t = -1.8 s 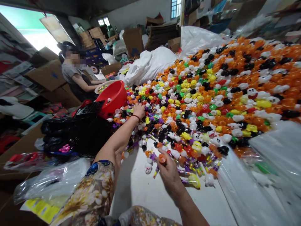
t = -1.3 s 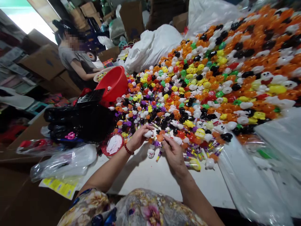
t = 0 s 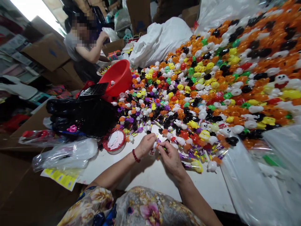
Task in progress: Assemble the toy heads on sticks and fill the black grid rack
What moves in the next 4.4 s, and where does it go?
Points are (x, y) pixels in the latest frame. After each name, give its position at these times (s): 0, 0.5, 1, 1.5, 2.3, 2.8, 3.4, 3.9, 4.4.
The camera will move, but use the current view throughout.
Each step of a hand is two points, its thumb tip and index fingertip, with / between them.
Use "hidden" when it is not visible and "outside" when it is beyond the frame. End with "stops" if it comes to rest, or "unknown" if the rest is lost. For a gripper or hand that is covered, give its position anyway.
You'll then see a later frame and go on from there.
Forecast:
white toy head: (155, 145) (157, 135) (155, 138) (155, 138) (155, 138) (155, 138) (155, 138) hidden hidden
stick with yellow collar: hidden hidden hidden (160, 134) (165, 140) (166, 140) (164, 139) (159, 141) (149, 171)
stick with yellow collar: hidden hidden hidden hidden (172, 143) (173, 144) (170, 142) (164, 143) (156, 175)
orange pumpkin head: hidden hidden hidden hidden hidden hidden hidden (139, 151) (132, 158)
left hand: (157, 138)/(153, 142) (155, 115)/(155, 114) (154, 111)/(158, 111) (160, 139)/(159, 132) (170, 109)/(173, 108) (180, 110)/(186, 102) (165, 102)/(167, 97) (143, 150)/(141, 145) (130, 151)/(135, 150)
right hand: (159, 146)/(156, 147) (164, 142)/(160, 137) (163, 143)/(158, 138) (161, 145)/(167, 132) (164, 142)/(163, 141) (165, 142)/(163, 142) (163, 142)/(162, 142) (155, 146)/(155, 141) (144, 178)/(146, 166)

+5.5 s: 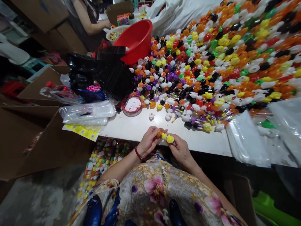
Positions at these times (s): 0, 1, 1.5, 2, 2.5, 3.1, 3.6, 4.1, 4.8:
stick with yellow collar: (164, 136) (167, 135) (166, 135) hidden hidden hidden (180, 129) stops
stick with yellow collar: (170, 139) (176, 134) (174, 136) (174, 130) (166, 125) (167, 127) (166, 133) (165, 136) hidden
orange pumpkin head: (160, 133) (163, 135) (161, 133) (177, 119) hidden hidden (174, 125) stops
white ghost head: (151, 117) (151, 117) (151, 117) (153, 115) (156, 126) (160, 129) (161, 133) (162, 136) (175, 119)
left hand: (159, 129)/(157, 131) (163, 129)/(161, 136) (165, 131)/(164, 135) (155, 118)/(155, 115) (158, 121)/(158, 121) (162, 121)/(162, 127) (164, 124)/(162, 132) (166, 126)/(162, 135) (162, 111)/(165, 108)
right hand: (168, 140)/(162, 135) (167, 137)/(165, 135) (167, 136)/(170, 139) (177, 129)/(172, 119) (166, 127)/(164, 122) (169, 128)/(166, 126) (169, 133)/(165, 133) (167, 136)/(166, 137) (178, 115)/(174, 110)

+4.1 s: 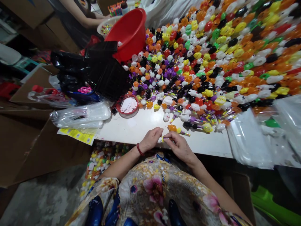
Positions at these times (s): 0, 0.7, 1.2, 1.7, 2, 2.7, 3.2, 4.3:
white ghost head: (159, 139) (172, 120) hidden hidden hidden hidden hidden hidden
yellow toy head: (157, 107) (155, 105) (149, 116) (147, 118) (152, 121) (155, 124) (168, 107) hidden
stick with black spider collar: hidden hidden hidden (154, 118) (158, 122) (159, 126) (174, 113) hidden
orange pumpkin head: hidden hidden (149, 105) (149, 105) (149, 105) (149, 105) (149, 105) (149, 120)
left hand: (163, 129)/(160, 137) (159, 112)/(162, 108) (149, 114)/(148, 113) (146, 111)/(145, 118) (150, 114)/(150, 120) (156, 116)/(154, 125) (154, 110)/(156, 114) (150, 122)/(148, 117)
right hand: (165, 139)/(163, 140) (175, 117)/(172, 111) (157, 101)/(154, 102) (157, 119)/(152, 115) (161, 124)/(156, 119) (161, 127)/(156, 126) (176, 116)/(172, 110) (156, 107)/(158, 107)

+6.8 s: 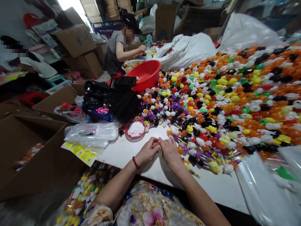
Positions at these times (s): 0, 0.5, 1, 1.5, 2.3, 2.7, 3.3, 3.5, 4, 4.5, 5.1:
stick with orange collar: (157, 144) (164, 156) (169, 159) (175, 146) (172, 158) (170, 162) hidden hidden hidden hidden hidden
orange pumpkin head: hidden hidden hidden (160, 118) (167, 155) (168, 160) (179, 150) hidden hidden hidden hidden
stick with orange collar: hidden hidden hidden hidden hidden hidden hidden hidden (153, 115) (174, 140) (175, 145)
left hand: (159, 144)/(160, 143) (145, 104)/(147, 102) (153, 106)/(151, 103) (163, 115)/(162, 115) (171, 146)/(166, 153) (172, 148)/(166, 158) (153, 117)/(152, 112) (150, 113)/(151, 112) (155, 118)/(156, 118) (156, 94)/(154, 89) (154, 99)/(154, 96)
right hand: (163, 146)/(157, 139) (167, 158)/(162, 147) (174, 162)/(168, 150) (177, 153)/(174, 141) (176, 160)/(172, 156) (171, 162)/(168, 163) (187, 148)/(186, 139) (173, 147)/(170, 138) (165, 138)/(165, 127) (177, 145)/(177, 130) (179, 150)/(179, 135)

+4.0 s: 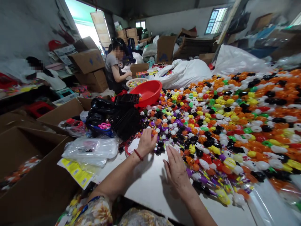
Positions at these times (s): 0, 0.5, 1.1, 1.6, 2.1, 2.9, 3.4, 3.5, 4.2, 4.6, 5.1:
stick with orange collar: (154, 132) (175, 161) (177, 168) (171, 172) (170, 179) (165, 196) (170, 201) (169, 202) (168, 207) (188, 183) hidden
white toy head: hidden hidden hidden (153, 140) (145, 162) (161, 193) (159, 195) (159, 197) (164, 202) (181, 174) hidden
green toy head: hidden hidden hidden (159, 149) (162, 174) (162, 174) (162, 174) (162, 174) (162, 174) (162, 174) (155, 177)
left hand: (156, 135)/(157, 135) (157, 111)/(155, 106) (155, 116)/(155, 113) (158, 142)/(155, 143) (152, 163)/(149, 156) (163, 194)/(162, 187) (161, 189)/(160, 190) (161, 190)/(160, 191) (165, 187)/(160, 193) (154, 175)/(154, 177) (157, 180)/(156, 174)
right hand: (166, 159)/(166, 146) (179, 167)/(178, 150) (181, 173)/(181, 157) (173, 177)/(168, 162) (168, 184)/(167, 171) (167, 202)/(162, 188) (174, 206)/(168, 192) (173, 208)/(167, 194) (167, 206)/(166, 209) (191, 190)/(189, 184) (163, 166)/(158, 162)

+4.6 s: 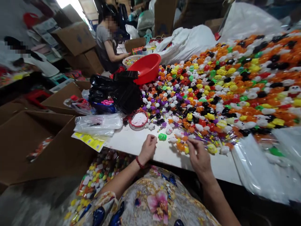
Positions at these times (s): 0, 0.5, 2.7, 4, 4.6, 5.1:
green toy head: (162, 137) (158, 139) (157, 146) (192, 123) stops
stick with purple collar: hidden (163, 126) (160, 148) hidden hidden hidden
white toy head: (151, 127) (151, 127) (151, 127) (145, 135) (147, 137) (152, 143)
stick with white collar: hidden hidden hidden hidden (152, 138) (155, 145)
left hand: (157, 138)/(156, 140) (159, 142)/(158, 138) (152, 136)/(154, 145) (148, 133)/(145, 134) (143, 131)/(146, 135) (150, 136)/(151, 144)
right hand: (187, 142)/(185, 140) (164, 132)/(159, 130) (156, 152)/(157, 147) (161, 130)/(157, 125) (156, 141)/(151, 138) (157, 146)/(153, 148)

